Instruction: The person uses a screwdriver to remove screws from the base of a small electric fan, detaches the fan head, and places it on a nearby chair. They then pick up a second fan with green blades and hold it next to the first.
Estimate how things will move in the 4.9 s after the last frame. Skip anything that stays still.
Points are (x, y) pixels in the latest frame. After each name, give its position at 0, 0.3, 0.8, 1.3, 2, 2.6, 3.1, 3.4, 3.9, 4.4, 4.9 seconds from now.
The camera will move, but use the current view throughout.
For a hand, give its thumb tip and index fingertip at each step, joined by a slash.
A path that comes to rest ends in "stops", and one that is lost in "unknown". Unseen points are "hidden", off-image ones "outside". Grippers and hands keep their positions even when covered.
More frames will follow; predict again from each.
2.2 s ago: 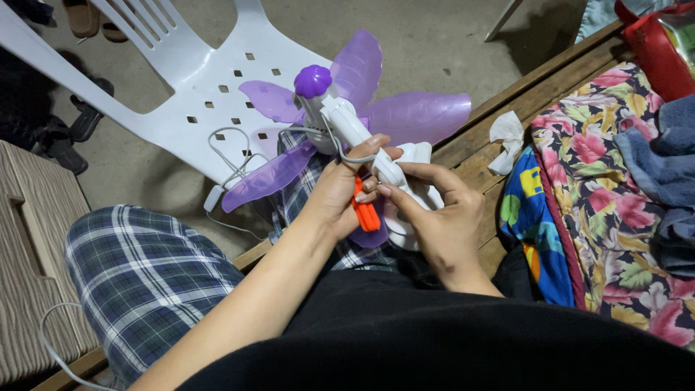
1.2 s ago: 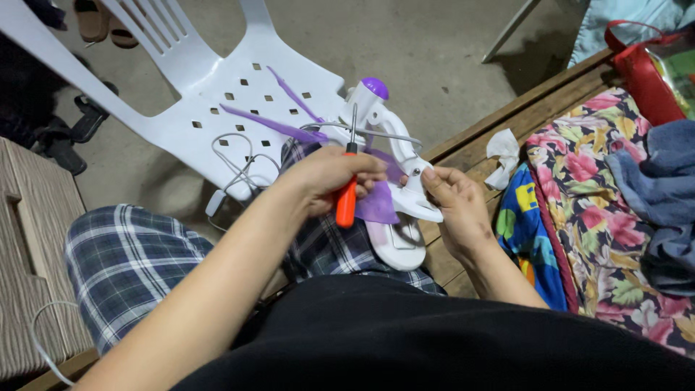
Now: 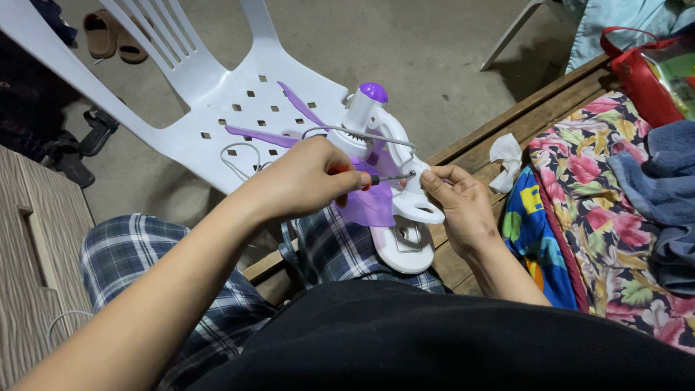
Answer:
orange-handled screwdriver: (356, 180) (356, 178) (353, 185) (362, 167) (341, 182) (349, 165) (344, 182) (343, 181) (350, 169) (341, 176) (344, 168)
left hand: (368, 181)/(354, 195) (365, 177)/(356, 191) (356, 171)/(358, 204) (357, 175)/(358, 160) (348, 167)/(335, 197) (338, 170)/(339, 147) (345, 165)/(326, 206) (342, 174)/(328, 200) (339, 178)/(331, 151) (333, 157)/(331, 198) (341, 176)/(325, 174)

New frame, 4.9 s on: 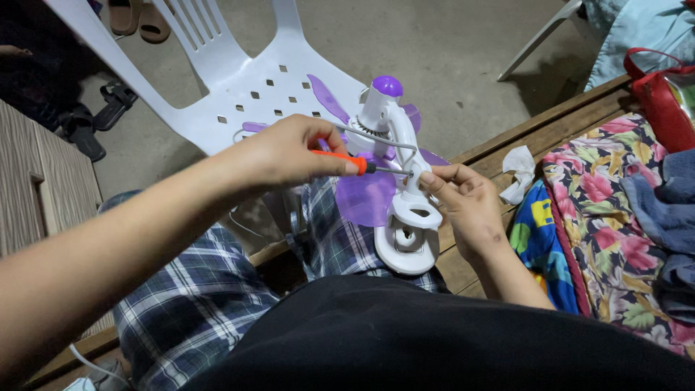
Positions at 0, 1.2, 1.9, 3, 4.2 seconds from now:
white clip fan with purple blades: (402, 135) (410, 138) stops
orange-handled screwdriver: (354, 164) (356, 173) (356, 174) (363, 165) (364, 177)
left hand: (351, 172)/(334, 168) (352, 183)/(342, 181) (344, 185)/(338, 175) (351, 176)/(343, 158) (360, 188)/(351, 173)

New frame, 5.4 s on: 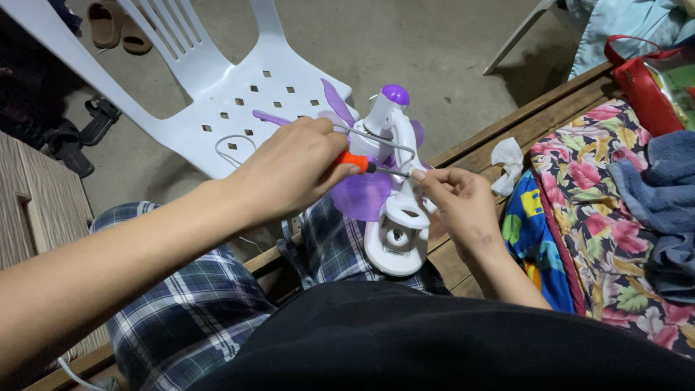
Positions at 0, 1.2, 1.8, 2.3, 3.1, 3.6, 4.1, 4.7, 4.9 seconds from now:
white clip fan with purple blades: (403, 140) (403, 144) (396, 141) (396, 138) (388, 139) stops
orange-handled screwdriver: (356, 164) (365, 182) (363, 175) (364, 180) (357, 184) (364, 178) (353, 185) (351, 189) (350, 174)
left hand: (359, 174)/(331, 166) (356, 164)/(347, 199) (372, 179)/(341, 184) (367, 190)/(363, 169) (363, 184)/(340, 207) (353, 184)/(355, 164) (358, 173)/(336, 200) (353, 174)/(336, 207) (360, 181)/(326, 175)
right hand: (418, 174)/(416, 178) (412, 195)/(408, 191) (409, 190)/(399, 185) (410, 186)/(400, 189) (402, 190)/(393, 188) (402, 189)/(394, 190) (403, 188)/(393, 185) (413, 181)/(395, 186) (411, 182)/(390, 184)

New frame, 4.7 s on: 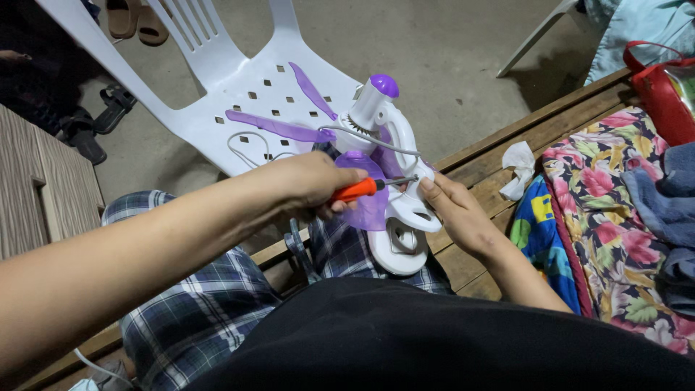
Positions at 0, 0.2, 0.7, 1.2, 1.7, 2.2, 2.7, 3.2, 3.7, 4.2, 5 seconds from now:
orange-handled screwdriver: (362, 188) (362, 172) (360, 178) (354, 192) (366, 176) (362, 181) (359, 184) (364, 173) (365, 182) (351, 186) (372, 176)
left hand: (364, 172)/(345, 205) (372, 179)/(337, 173) (376, 184)/(348, 177) (353, 183)/(358, 209) (370, 186)/(360, 168) (369, 192)/(348, 176) (356, 168)/(365, 194) (367, 184)/(356, 180) (364, 194)/(358, 175) (352, 173)/(363, 207) (365, 195)/(363, 169)

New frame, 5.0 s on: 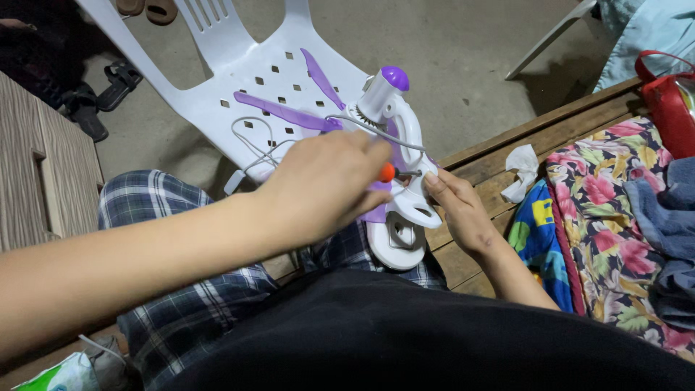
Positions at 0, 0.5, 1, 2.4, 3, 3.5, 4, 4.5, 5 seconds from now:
orange-handled screwdriver: (382, 172) (365, 183) (365, 172) (360, 184) (368, 165) (365, 180) (365, 183) (375, 174) (355, 176)
left hand: (374, 191)/(373, 164) (362, 167)/(378, 203) (356, 187)/(355, 174) (351, 174)/(343, 206) (365, 184)/(385, 167) (369, 193)/(346, 206) (361, 171)/(377, 203) (379, 172)/(349, 196) (350, 176)/(332, 190)

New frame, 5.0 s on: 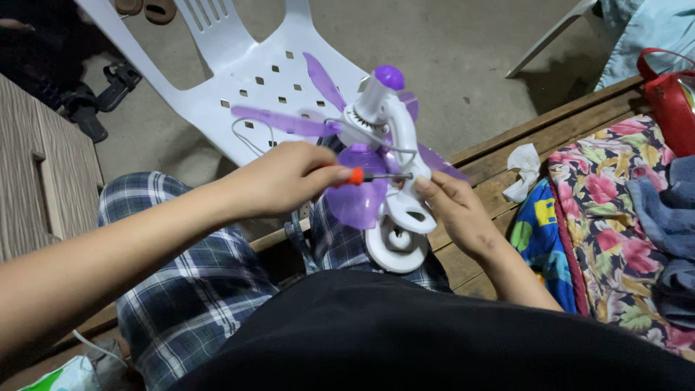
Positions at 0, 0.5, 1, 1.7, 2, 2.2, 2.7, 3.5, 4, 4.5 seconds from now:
white clip fan with purple blades: (401, 133) (374, 134) (376, 139) (400, 140) (405, 136) (409, 135) (408, 135) (408, 131) (404, 133) (409, 131)
orange-handled screwdriver: (355, 176) (319, 197) (318, 205) (351, 183) (365, 166) (373, 166) (362, 171) (376, 167) (363, 174) (363, 178)
left hand: (351, 175)/(332, 189) (310, 194)/(320, 208) (310, 199)/(315, 220) (351, 169)/(323, 205) (363, 185)/(354, 153) (358, 173)/(374, 162) (365, 180)/(340, 182) (375, 180)/(350, 169) (368, 178)/(348, 191) (368, 165)/(375, 198)
right hand: (420, 182)/(403, 182) (395, 187)/(382, 180) (402, 188)/(378, 183) (409, 190)/(410, 193) (423, 177)/(417, 196) (429, 171)/(418, 195) (426, 174)/(409, 192) (429, 171)/(416, 192) (427, 171)/(411, 190) (429, 152)/(408, 163)

